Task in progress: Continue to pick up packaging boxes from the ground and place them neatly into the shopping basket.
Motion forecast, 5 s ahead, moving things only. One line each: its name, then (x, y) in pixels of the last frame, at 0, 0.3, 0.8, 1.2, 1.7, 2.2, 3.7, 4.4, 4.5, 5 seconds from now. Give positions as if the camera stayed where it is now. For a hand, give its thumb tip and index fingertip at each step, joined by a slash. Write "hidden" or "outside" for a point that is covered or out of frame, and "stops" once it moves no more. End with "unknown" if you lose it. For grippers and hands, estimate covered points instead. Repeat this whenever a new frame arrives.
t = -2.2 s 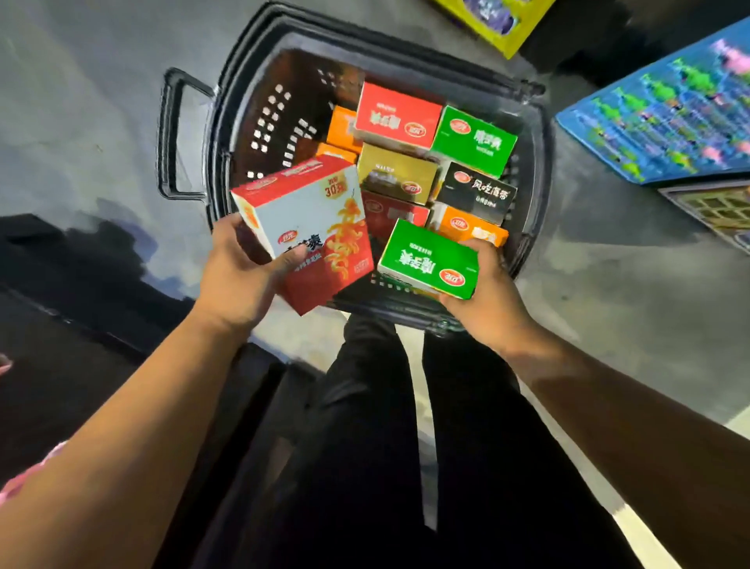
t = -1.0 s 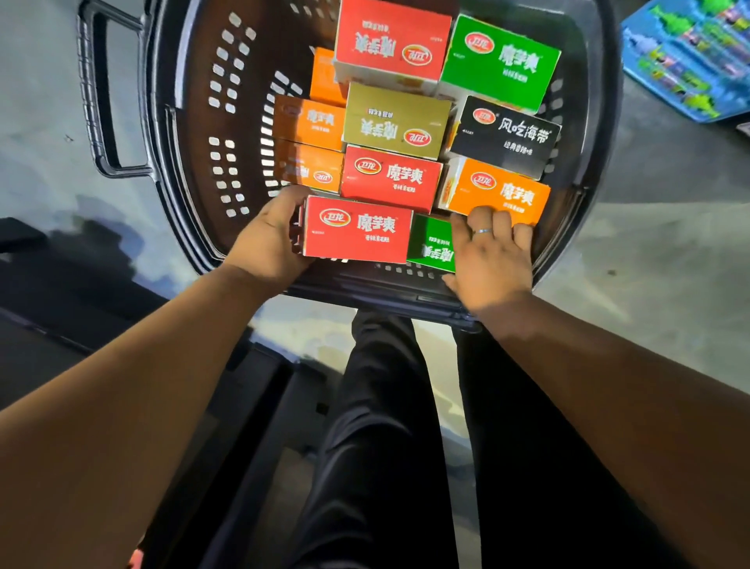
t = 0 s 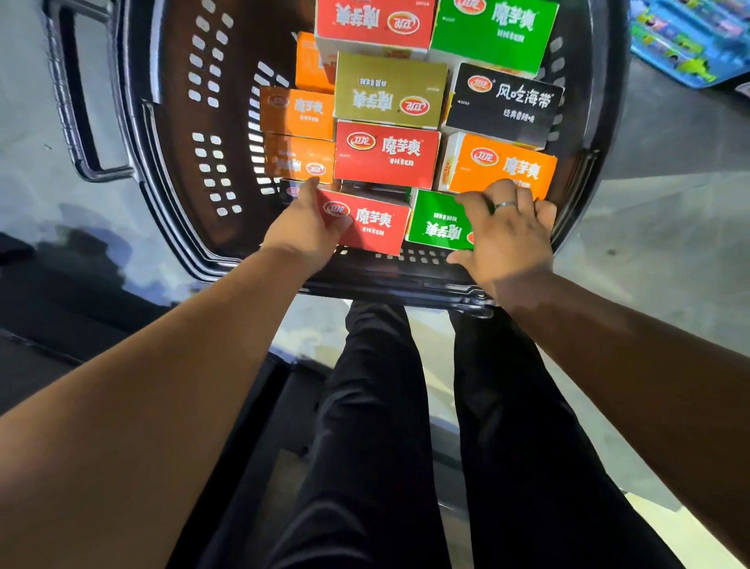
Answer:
red and white snack box: (366, 223) (372, 220) (385, 226) stops
left hand: (349, 212)/(310, 167) (365, 238)/(330, 160) (378, 233)/(324, 147) (585, 164)/outside unknown
right hand: (458, 256)/(470, 197) (462, 258)/(477, 195) (466, 252)/(479, 186) (687, 210)/outside unknown

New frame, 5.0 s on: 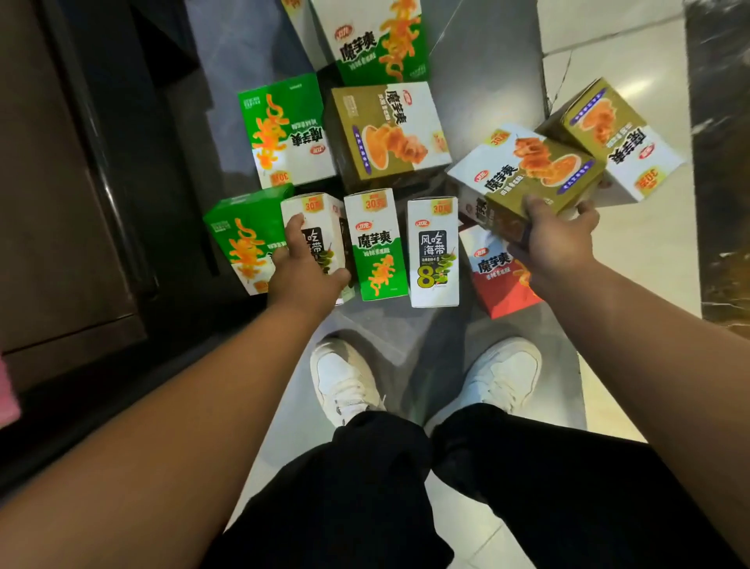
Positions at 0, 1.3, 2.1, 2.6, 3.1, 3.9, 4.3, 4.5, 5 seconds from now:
white and black seaweed snack box: (318, 244) hidden hidden hidden hidden outside outside outside outside
gold and white snack box: (524, 180) hidden hidden hidden hidden hidden outside outside outside

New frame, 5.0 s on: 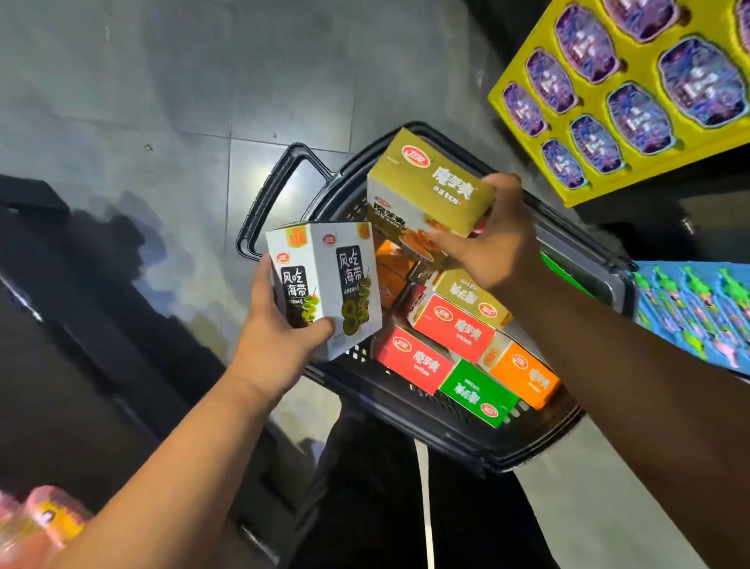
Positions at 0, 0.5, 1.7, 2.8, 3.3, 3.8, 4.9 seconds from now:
white and black seaweed snack box: (326, 287) (333, 293) (346, 298) (372, 312) (403, 296) (391, 290) hidden
gold and white snack box: (428, 197) (423, 211) (409, 213) (406, 255) (416, 251) (416, 251) hidden
left hand: (329, 322)/(289, 253) (334, 328)/(302, 255) (351, 331)/(314, 258) (346, 358)/(346, 279) (365, 316)/(377, 258) (375, 290)/(376, 266) outside/(721, 390)
right hand: (427, 231)/(469, 189) (427, 242)/(462, 191) (414, 238)/(441, 187) (396, 328)/(394, 251) (402, 324)/(423, 275) (390, 321)/(409, 272) outside

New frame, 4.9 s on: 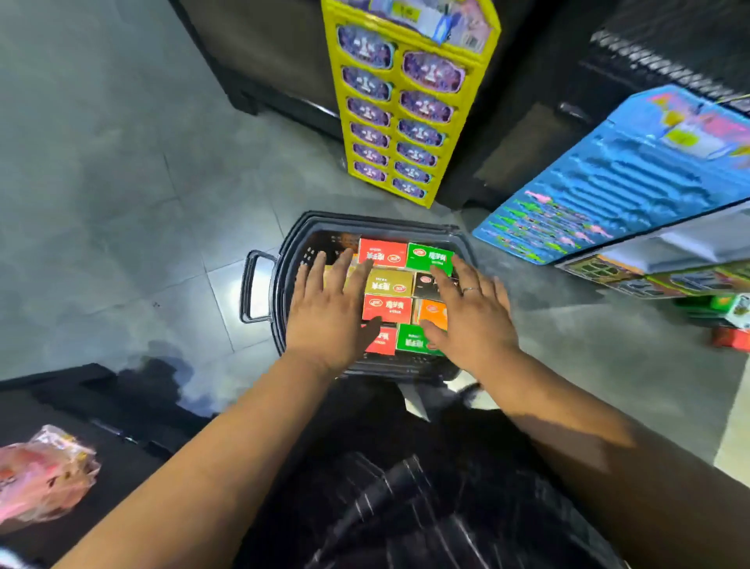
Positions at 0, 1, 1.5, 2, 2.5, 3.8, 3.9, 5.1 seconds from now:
green and white snack box: hidden (716, 294) (716, 294) (716, 294) (716, 294) (716, 294) (714, 292) outside
white and black seaweed snack box: hidden (734, 306) (734, 306) (734, 306) (734, 306) (734, 306) (741, 305) outside
left hand: (381, 309)/(364, 248) outside outside outside outside (736, 288)/(728, 271) (742, 290)/(734, 274) outside
right hand: (419, 315)/(434, 259) outside outside outside outside (730, 313)/outside (739, 317)/outside outside

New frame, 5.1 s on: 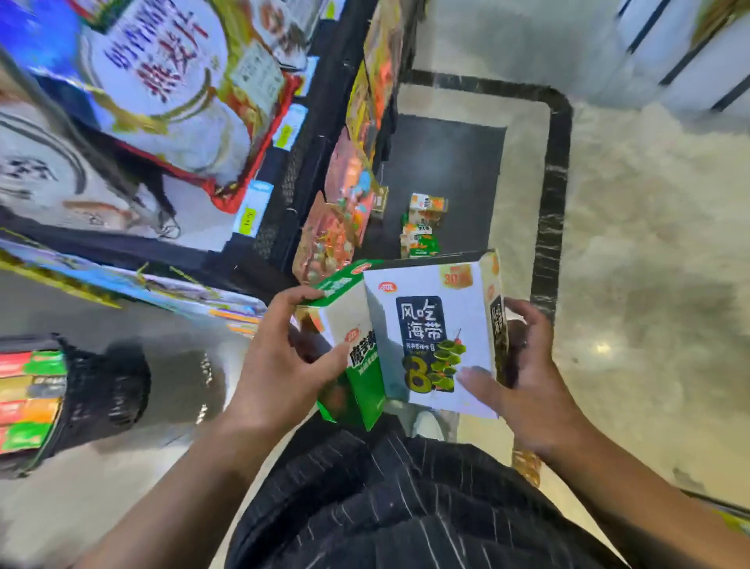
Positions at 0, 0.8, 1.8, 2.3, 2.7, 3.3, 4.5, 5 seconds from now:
green and white snack box: (348, 346) outside outside outside outside outside outside outside
white and black seaweed snack box: (436, 334) (109, 558) outside outside outside outside outside outside
left hand: (345, 350)/(321, 310) outside outside outside outside outside outside outside
right hand: (454, 380)/(495, 301) outside outside outside outside outside outside outside

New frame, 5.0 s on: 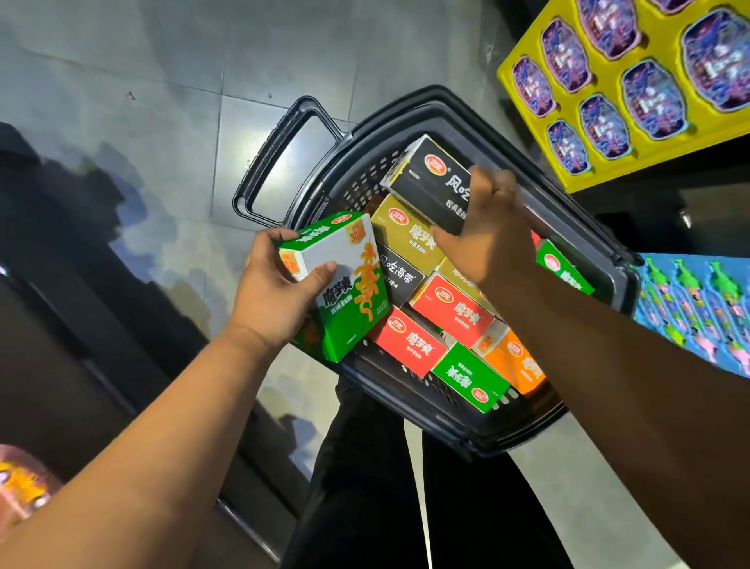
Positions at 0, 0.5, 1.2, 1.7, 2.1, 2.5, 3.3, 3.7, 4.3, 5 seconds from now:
green and white snack box: (336, 284) (333, 285) (331, 283) (306, 280) (355, 293) (376, 293) (400, 320) (394, 319) (375, 325) (362, 327)
white and black seaweed snack box: (431, 184) (420, 162) (429, 181) stops
left hand: (331, 265)/(299, 239) (327, 264)/(294, 238) (322, 263)/(291, 237) (305, 281)/(270, 239) (343, 306)/(334, 258) (357, 306)/(363, 256) (361, 330)/(382, 268) (389, 356)/(380, 272) (372, 310)/(364, 287) (349, 297)/(337, 246)
right hand: (438, 219)/(474, 171) (407, 182)/(434, 113) (390, 190)/(398, 143) (386, 314)/(398, 290) (395, 301)/(413, 273) (397, 325)/(424, 294) (408, 348)/(430, 290) (392, 354)/(419, 301) (384, 357)/(407, 307) (370, 335)/(385, 289)

